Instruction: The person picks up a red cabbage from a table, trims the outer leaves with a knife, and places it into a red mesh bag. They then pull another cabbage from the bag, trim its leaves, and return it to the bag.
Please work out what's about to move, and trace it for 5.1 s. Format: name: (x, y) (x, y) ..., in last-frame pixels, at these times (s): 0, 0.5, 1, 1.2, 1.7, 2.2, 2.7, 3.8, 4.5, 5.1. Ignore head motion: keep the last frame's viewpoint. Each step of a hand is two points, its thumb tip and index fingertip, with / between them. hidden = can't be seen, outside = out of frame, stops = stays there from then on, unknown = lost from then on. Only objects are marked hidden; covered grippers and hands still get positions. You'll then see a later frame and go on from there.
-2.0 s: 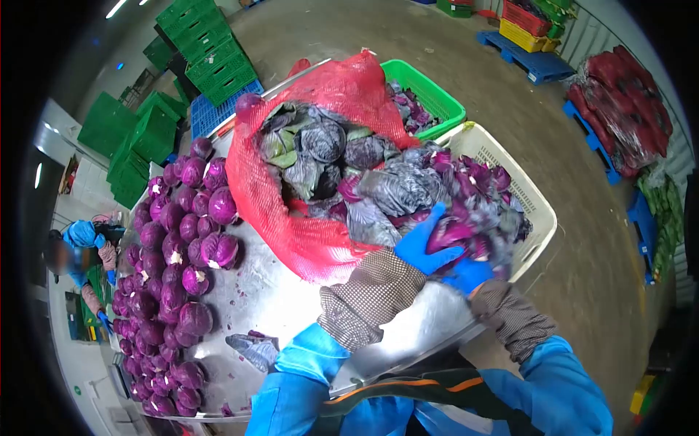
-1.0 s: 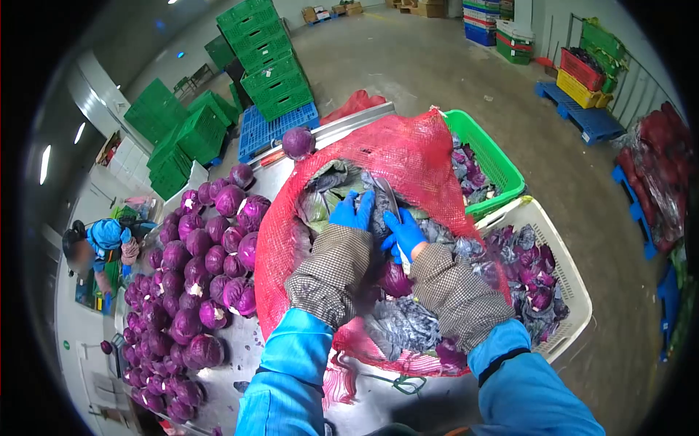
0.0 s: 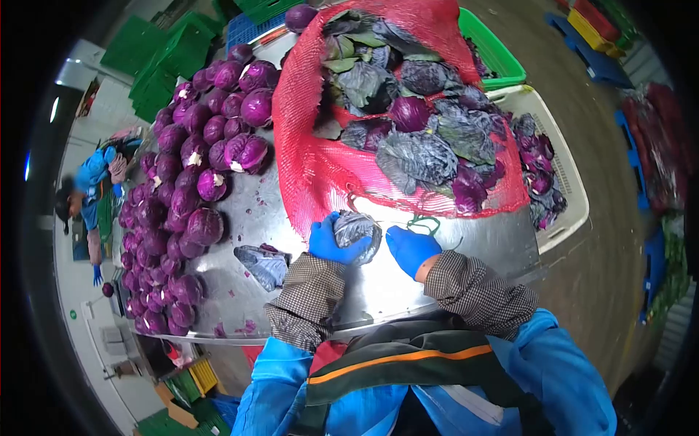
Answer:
knife: hidden hidden (376, 243) hidden hidden hidden (349, 253) (349, 248) (365, 231) (379, 216)
red cabbage: (354, 237) (354, 240) (329, 267) (333, 276) (332, 259) (332, 265) (325, 260) (336, 246) (330, 257) (324, 258)
large outer cabbage leaf with stem: hidden hidden (339, 259) (344, 252) (352, 239) stops
left hand: (363, 244)/(335, 216) (366, 258)/(332, 225) (341, 285)/(306, 253) (349, 301)/(318, 256) (349, 267)/(310, 241) (350, 284)/(315, 247) (343, 270)/(307, 244) (352, 259)/(312, 233) (344, 270)/(315, 237) (305, 268)/(315, 237)
right hand: (390, 242)/(389, 233) (388, 239)/(390, 235) (379, 250)/(384, 239) (355, 268)/(368, 250) (354, 270)/(367, 265) (364, 246)/(373, 236) (355, 269)/(361, 259) (365, 260)/(370, 255) (362, 238)/(367, 223) (376, 243)/(379, 226)

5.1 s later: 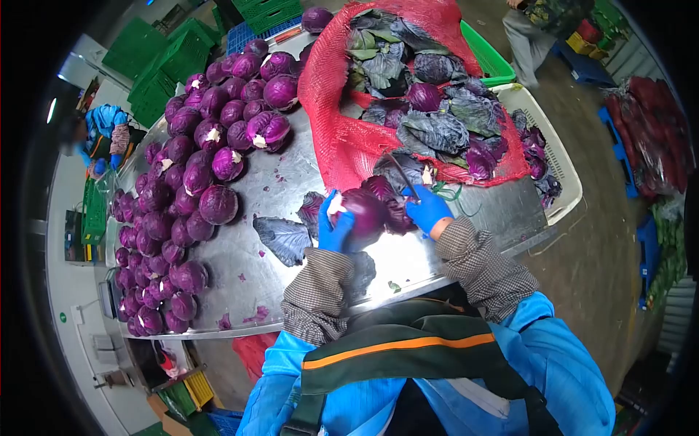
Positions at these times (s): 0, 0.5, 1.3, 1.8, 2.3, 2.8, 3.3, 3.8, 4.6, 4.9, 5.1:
knife: (405, 180) (387, 177) (386, 212) (377, 191) (380, 196) (414, 187) (406, 171) (453, 165) (423, 69) (405, 59) (408, 76)
red cabbage: (358, 214) (367, 212) (377, 202) (379, 212) (372, 223) (368, 221) (370, 214) (337, 197) hidden hidden hidden
left hand: (344, 217)/(346, 197) (347, 218)/(352, 198) (387, 222)/(365, 205) (392, 238)/(367, 196) (385, 249)/(359, 204) (345, 205)/(369, 199) (337, 213)/(363, 206) (309, 199)/(345, 184) (352, 82)/(366, 94) (358, 61)/(373, 74) (359, 54)/(385, 64)
right hand: (404, 205)/(405, 191) (385, 202)/(379, 191) (407, 228)/(407, 223) (386, 206)/(388, 191) (383, 226)/(390, 197) (418, 211)/(418, 191) (406, 206)/(398, 183) (447, 202)/(442, 181) (424, 83)/(425, 84) (397, 63)/(404, 77) (391, 79)/(397, 77)

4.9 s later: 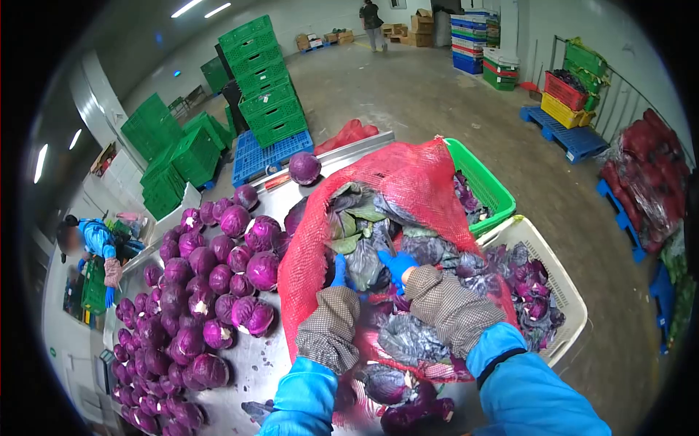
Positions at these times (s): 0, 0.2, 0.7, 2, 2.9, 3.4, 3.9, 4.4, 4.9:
knife: (390, 242) (390, 273) (390, 371) hidden (376, 423) (393, 419) (382, 409) (419, 375) (365, 410)
red cabbage: (368, 265) (367, 273) (346, 396) (372, 403) (358, 415) (374, 415) (381, 418) (362, 430) outside
left hand: (337, 254)/(356, 260) (333, 259)/(365, 259) (346, 407)/(318, 378) (359, 415)/(335, 389) (370, 430)/(339, 406) (395, 427)/(356, 397) (396, 433)/(371, 397) (335, 422)/(358, 413) (309, 430)/(349, 419)
right hand: (380, 253)/(389, 263) (375, 270)/(383, 258) (387, 395)/(385, 386) (406, 411)/(405, 388) (386, 434)/(393, 427) (399, 429)/(409, 424) (389, 420)/(393, 403) (423, 391)/(424, 384) (366, 435)/(373, 420)

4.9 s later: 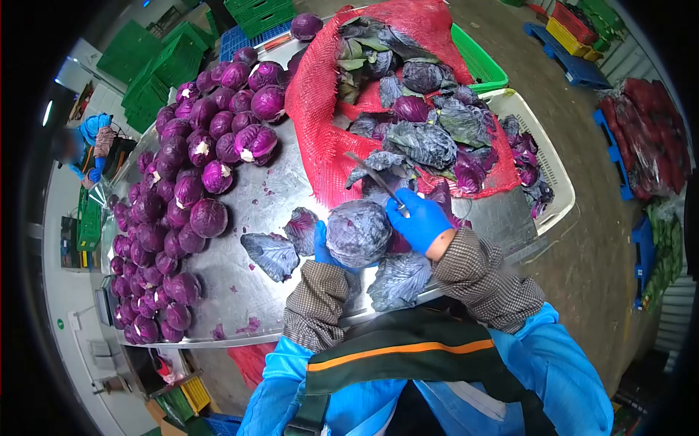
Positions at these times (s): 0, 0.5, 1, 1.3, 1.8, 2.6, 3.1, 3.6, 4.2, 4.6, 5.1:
knife: (381, 183) (374, 208) (360, 221) (380, 185) (379, 184) (384, 181) (364, 224) (374, 206) (380, 196) (390, 188) (380, 213)
red cabbage: (358, 233) (356, 227) (362, 243) (377, 242) (380, 236) (367, 204) (357, 234) (362, 233) (344, 235) (350, 229) (352, 232)
left hand: (320, 221)/(361, 208) (318, 217)/(355, 208) (345, 230)/(357, 219) (341, 232)/(363, 223) (344, 226)/(373, 214) (344, 236)/(350, 211) (369, 250)/(325, 219) (374, 248)/(331, 212) (342, 258)/(314, 217) (349, 251)/(323, 210) (309, 224)/(342, 210)
right hand: (384, 216)/(388, 201) (383, 238)/(387, 220) (374, 239)/(376, 217) (391, 219)/(394, 204) (390, 231)/(391, 216) (378, 229)/(383, 192) (381, 238)/(384, 233) (379, 219)/(384, 217) (378, 219)/(387, 205) (384, 225)/(386, 216) (379, 235)/(382, 211)

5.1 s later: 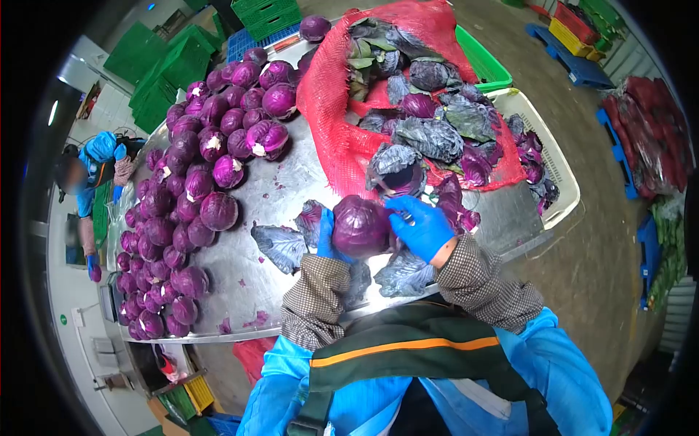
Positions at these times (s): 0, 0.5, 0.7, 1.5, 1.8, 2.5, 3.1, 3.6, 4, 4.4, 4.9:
knife: (391, 199) (476, 167) (445, 165) (442, 75) hidden hidden (414, 194) (408, 184) (408, 190) (408, 195) (382, 202)
red cabbage: (362, 226) (210, 182) (269, 218) stops
red cabbage: (429, 74) (429, 74) (429, 74) (426, 80) (421, 78) (337, 206) (394, 195) (385, 192) (395, 192) (377, 230) (371, 225)
left hand: (321, 210)/(353, 199) (189, 200)/(211, 168) (300, 110)/(333, 112) (420, 68)/(414, 75) (397, 62)/(422, 67) (282, 188)/(320, 167) (402, 220)/(379, 172) (403, 206)/(359, 175) (412, 204)/(374, 171) (392, 250)/(360, 212) (382, 250)/(346, 209)
right hand: (390, 220)/(393, 198) (462, 186)/(472, 175) (440, 177)/(438, 173) (435, 78)/(445, 81) (427, 96)/(441, 79) (421, 170)/(414, 149) (422, 212)/(424, 201) (417, 202)/(417, 202) (421, 200)/(422, 198) (416, 212)/(422, 206) (383, 218)/(390, 208)

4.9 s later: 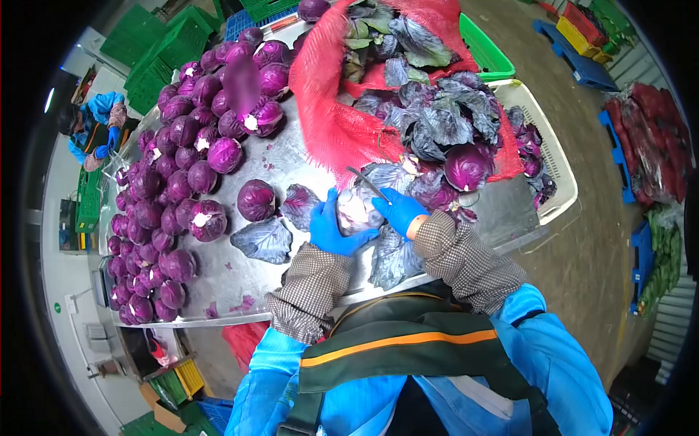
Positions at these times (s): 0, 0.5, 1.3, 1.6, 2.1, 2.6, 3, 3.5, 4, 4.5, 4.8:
knife: (372, 187) (367, 193) hidden hidden (372, 191) (396, 176) (374, 182) (338, 192) (356, 196) (398, 169) hidden
red cabbage: (359, 210) (356, 205) (359, 217) (369, 228) (364, 217) (369, 224) (362, 229) (333, 221) (351, 208) (370, 208) (362, 213)
left hand: (370, 238)/(334, 193) (378, 223)/(340, 182) (349, 230)/(329, 223) (374, 259)/(364, 208) (379, 238)/(340, 198) (379, 245)/(343, 205) (370, 233)/(355, 202) (304, 215)/(330, 224) (370, 221)/(329, 189) (388, 220)/(348, 183) (378, 227)/(342, 188)
right hand: (373, 204)/(381, 194) (382, 207)/(386, 202) (383, 185)/(383, 171) (370, 175)/(369, 165) (375, 219)/(386, 195) (404, 193)/(410, 185) (392, 199)/(397, 192) (341, 228)/(354, 193) (379, 215)/(383, 211) (409, 186)/(412, 188) (394, 186)/(392, 174)

